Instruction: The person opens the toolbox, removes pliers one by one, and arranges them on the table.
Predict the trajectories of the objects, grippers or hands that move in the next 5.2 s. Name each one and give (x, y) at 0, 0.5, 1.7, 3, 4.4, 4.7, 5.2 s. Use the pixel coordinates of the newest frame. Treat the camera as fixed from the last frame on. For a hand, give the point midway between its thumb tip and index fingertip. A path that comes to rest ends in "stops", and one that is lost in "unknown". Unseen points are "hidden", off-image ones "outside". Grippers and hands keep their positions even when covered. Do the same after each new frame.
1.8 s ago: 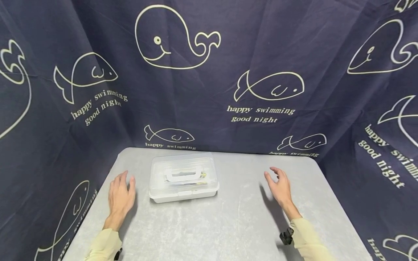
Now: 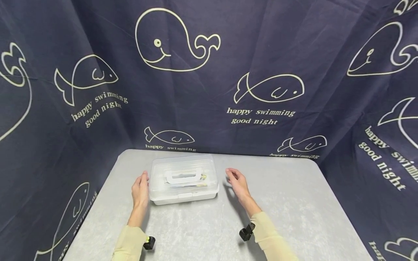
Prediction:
white plastic toolbox with clear lid: (184, 181) (184, 181) (184, 181) (198, 185) (218, 195) (221, 197) (226, 201)
left hand: (148, 174) (150, 173) (154, 172) (168, 174) (187, 182) (190, 184) (194, 187)
right hand: (231, 170) (222, 170) (219, 169) (235, 174) (256, 189) (260, 192) (266, 195)

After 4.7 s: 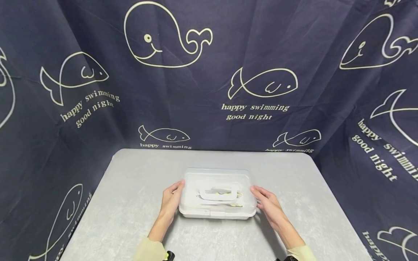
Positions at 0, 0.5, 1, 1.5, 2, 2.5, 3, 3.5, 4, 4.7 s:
right hand: (256, 188) (262, 191) (265, 192) (270, 206) (266, 218) (252, 222) (234, 220) (227, 221) stops

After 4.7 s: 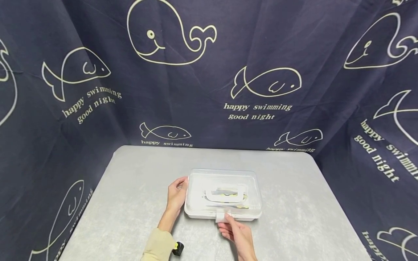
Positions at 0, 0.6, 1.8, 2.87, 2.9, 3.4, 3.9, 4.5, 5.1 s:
right hand: (227, 219) (228, 222) (231, 224) (262, 208) (262, 208) (264, 206) (267, 201) (268, 196) (268, 185)

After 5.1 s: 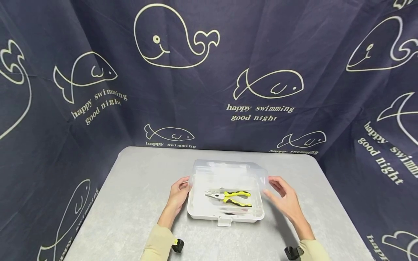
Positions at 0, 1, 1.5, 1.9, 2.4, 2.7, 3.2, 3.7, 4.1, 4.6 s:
white plastic toolbox with clear lid: (227, 192) (226, 187) (226, 183) stops
right hand: (271, 186) (269, 163) (267, 154) (265, 153) (262, 153) (261, 153) (259, 154) (256, 158) (256, 160) (259, 160)

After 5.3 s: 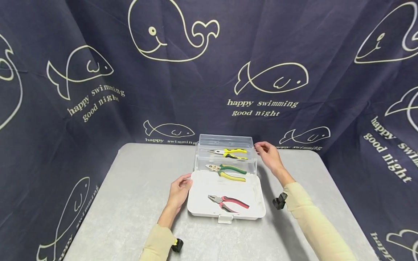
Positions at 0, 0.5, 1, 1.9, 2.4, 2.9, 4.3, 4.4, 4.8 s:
yellow and black needle-nose pliers: (228, 153) (228, 153) (228, 153) (228, 153) (228, 153) (233, 151) (266, 144) (269, 145) (278, 154)
right hand: (260, 146) (245, 143) (233, 150) (228, 155) (228, 154) (233, 154) (270, 142) (273, 143) (282, 152)

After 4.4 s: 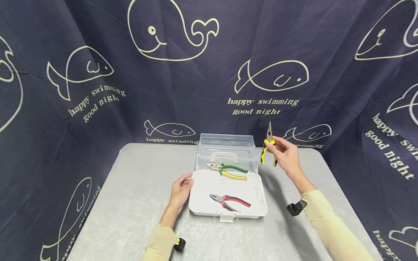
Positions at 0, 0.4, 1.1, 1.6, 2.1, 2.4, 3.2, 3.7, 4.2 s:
yellow and black needle-nose pliers: (270, 144) (279, 153) (282, 179) (279, 187) (277, 187) (275, 188) (278, 191) stops
right hand: (274, 142) (283, 150) (285, 175) (283, 184) (280, 185) (279, 185) (285, 184) (280, 174) (266, 168)

